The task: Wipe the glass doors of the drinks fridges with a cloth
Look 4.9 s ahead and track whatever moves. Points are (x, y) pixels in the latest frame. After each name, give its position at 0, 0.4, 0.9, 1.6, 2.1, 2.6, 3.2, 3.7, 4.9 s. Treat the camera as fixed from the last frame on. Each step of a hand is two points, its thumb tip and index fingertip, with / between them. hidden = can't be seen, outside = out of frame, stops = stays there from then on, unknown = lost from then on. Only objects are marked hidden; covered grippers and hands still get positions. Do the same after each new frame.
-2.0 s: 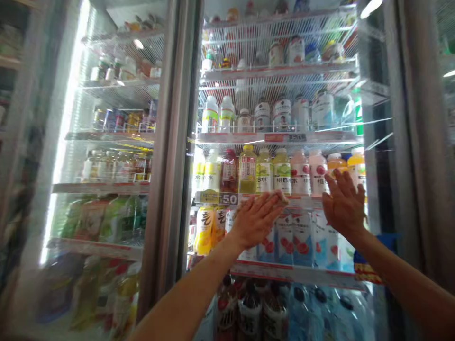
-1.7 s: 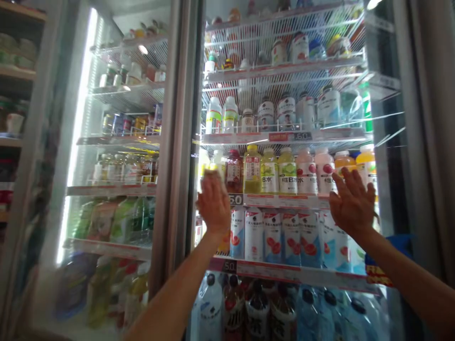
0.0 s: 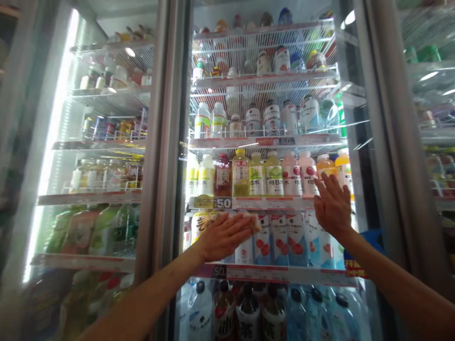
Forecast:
small pale wiping cloth: (250, 224) (243, 160) (240, 155) (372, 157) (347, 179) (288, 200) (335, 203) (356, 200) (345, 173)
left hand: (231, 224)/(245, 213) (249, 179)/(247, 159) (210, 186)/(203, 169) (214, 186)/(204, 169) (218, 199)/(208, 180) (221, 207)/(212, 188) (223, 215)/(215, 195) stops
right hand: (315, 196)/(314, 178) (297, 192)/(295, 171) (244, 172)/(242, 156) (341, 166)/(349, 149) (323, 196)/(334, 176) (288, 221)/(287, 200) (313, 222)/(319, 204) (318, 221)/(331, 202) (312, 195)/(324, 173)

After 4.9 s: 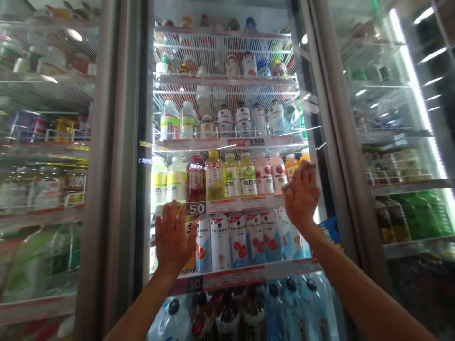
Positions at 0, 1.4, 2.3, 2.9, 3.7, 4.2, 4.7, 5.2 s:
small pale wiping cloth: (304, 170) (265, 203) (222, 252) (188, 207) (236, 219) (286, 231) (328, 248) (309, 256)
left hand: (192, 225)/(183, 205) (192, 226)/(184, 207) (187, 240)/(184, 220) (126, 308)/(126, 280) (174, 286)/(170, 266) stops
right hand: (279, 192)/(288, 172) (265, 223)/(262, 205) (225, 275)/(214, 259) (179, 250)/(170, 231) (228, 263)/(221, 245) (277, 255)/(277, 238) (301, 269)/(309, 254) (292, 283)/(296, 266)

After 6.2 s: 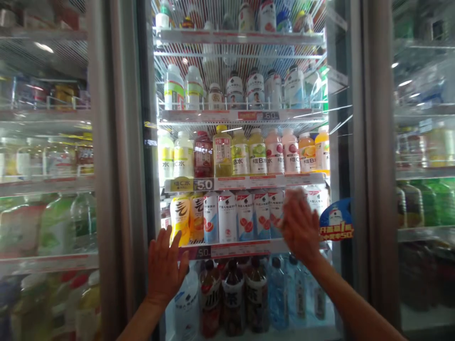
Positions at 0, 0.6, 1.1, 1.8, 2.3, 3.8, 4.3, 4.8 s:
small pale wiping cloth: (294, 199) (292, 184) (263, 194) (226, 199) (235, 192) (214, 222) (149, 184) (196, 188)
left hand: (185, 249)/(181, 232) (197, 223)/(189, 204) (197, 222)/(189, 204) (198, 223)/(190, 205) (202, 222)/(195, 203) (214, 235)/(219, 219) (182, 216)/(177, 197) (198, 215)/(201, 197)
right hand: (282, 223)/(281, 206) (283, 208)/(287, 191) (275, 212)/(268, 197) (245, 212)/(235, 197) (233, 222)/(223, 202) (271, 211)/(268, 195) stops

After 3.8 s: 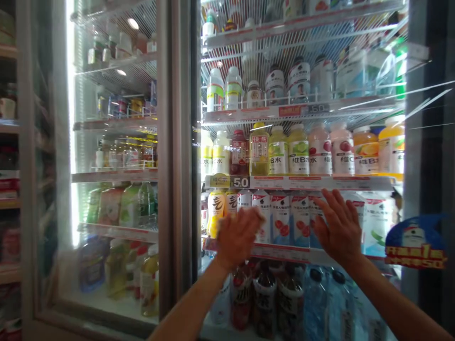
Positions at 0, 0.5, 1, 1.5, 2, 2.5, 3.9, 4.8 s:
small pale wiping cloth: (252, 219) (198, 177) (236, 184) (287, 226) (267, 190) (206, 158) (296, 191) (235, 134)
left hand: (251, 232)/(258, 216) (223, 208)/(220, 190) (237, 209)/(241, 193) (264, 219)/(280, 207) (255, 205)/(267, 191) (230, 191)/(237, 174) (275, 193)/(292, 178) (254, 166)/(255, 145)
right hand: (317, 215)/(315, 197) (317, 215)/(315, 198) (316, 216)/(315, 198) (317, 216)/(314, 198) (319, 216)/(315, 198) (319, 216)/(314, 198) (320, 217)/(315, 200) (327, 220)/(336, 199)

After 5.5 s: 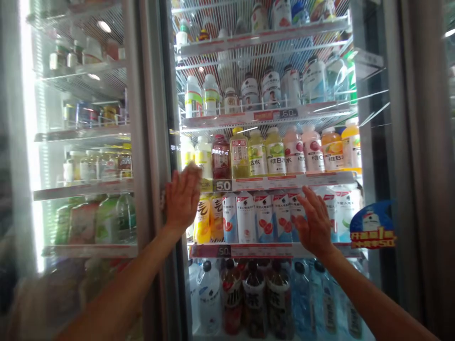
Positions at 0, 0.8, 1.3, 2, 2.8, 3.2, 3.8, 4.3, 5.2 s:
small pale wiping cloth: (190, 174) (198, 160) (232, 171) (217, 149) (259, 181) (258, 193) (363, 134) (383, 106) (337, 100)
left hand: (205, 203)/(208, 186) (218, 191)/(218, 172) (234, 194)/(240, 176) (235, 181)/(234, 162) (215, 191)/(204, 171) (217, 191)/(204, 170) (216, 189)/(203, 167) (219, 157)/(202, 140) (218, 158)/(203, 141)
right hand: (299, 215)/(298, 196) (299, 215)/(294, 197) (299, 215)/(292, 198) (300, 215)/(291, 199) (274, 189)/(270, 178) (276, 196)/(267, 183) (333, 148)/(334, 134) (334, 120)/(336, 105) (292, 123)/(303, 98)

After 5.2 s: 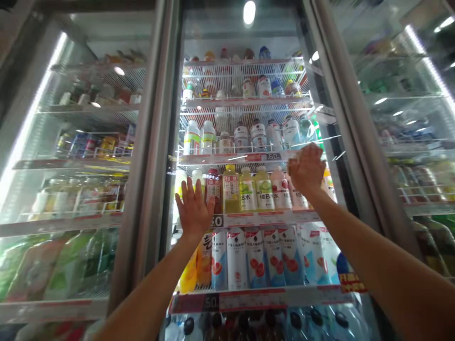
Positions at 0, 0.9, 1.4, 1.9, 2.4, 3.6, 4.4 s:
small pale wiping cloth: (307, 154) (317, 217) (283, 249) (278, 302) (325, 302) (296, 302) hidden
left hand: (211, 196)/(197, 180) (224, 248)/(214, 225) (226, 258)/(219, 236) (238, 291)/(233, 268) (236, 306)/(233, 282) (231, 317)/(232, 293) (206, 293)/(201, 268)
right hand: (276, 167)/(282, 149) (299, 229)/(306, 206) (286, 275)/(283, 252) (290, 322)/(283, 299) (318, 324)/(315, 302) (291, 324)/(285, 303) unknown

